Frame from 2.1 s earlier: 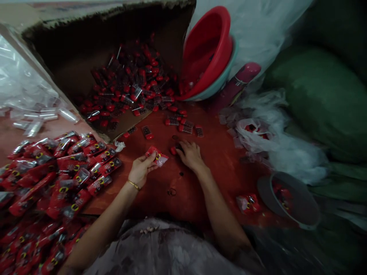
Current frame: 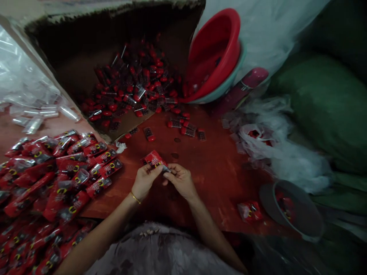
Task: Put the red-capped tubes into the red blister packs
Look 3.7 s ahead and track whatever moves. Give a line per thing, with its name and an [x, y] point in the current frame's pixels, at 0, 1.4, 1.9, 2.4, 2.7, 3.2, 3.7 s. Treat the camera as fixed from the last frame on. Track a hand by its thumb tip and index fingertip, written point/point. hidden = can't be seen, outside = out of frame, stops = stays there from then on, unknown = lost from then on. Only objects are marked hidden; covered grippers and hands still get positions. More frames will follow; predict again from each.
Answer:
red blister pack: [156, 161] [156, 166] [156, 166] [156, 166] [156, 166] [159, 166] [160, 170]
bunch of red-capped tubes: hidden [149, 103] [178, 130] [182, 140] stops
left hand: [163, 167]/[163, 167] [150, 107]/[142, 102] [173, 133]/[171, 122] [155, 171]/[158, 164] [153, 174]/[156, 168] [158, 160]/[153, 153] [159, 167]/[153, 175]
right hand: [163, 173]/[165, 170] [147, 103]/[150, 98] [174, 128]/[173, 121] [162, 168]/[161, 159] [158, 173]/[156, 167] [168, 170]/[163, 166] [166, 170]/[162, 167]

